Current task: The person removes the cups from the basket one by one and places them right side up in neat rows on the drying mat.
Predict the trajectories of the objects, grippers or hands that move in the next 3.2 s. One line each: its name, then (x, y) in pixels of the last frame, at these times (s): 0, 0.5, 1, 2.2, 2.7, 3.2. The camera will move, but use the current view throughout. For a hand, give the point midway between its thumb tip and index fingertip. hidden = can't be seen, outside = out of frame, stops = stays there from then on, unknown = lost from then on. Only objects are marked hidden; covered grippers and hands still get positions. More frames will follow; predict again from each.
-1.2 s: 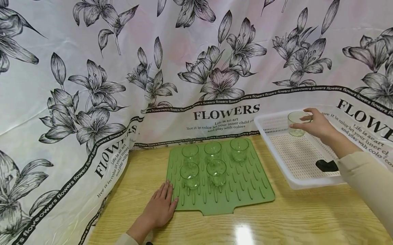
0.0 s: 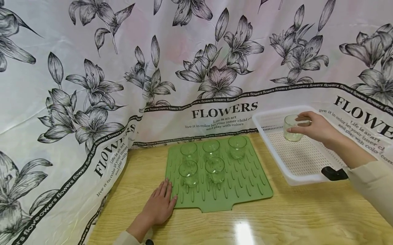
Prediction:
clear green drinking glass: (293, 128) (285, 129) (273, 134) (250, 153) (244, 159) hidden
right hand: (294, 122) (286, 124) (274, 129) (250, 150) (244, 155) unknown

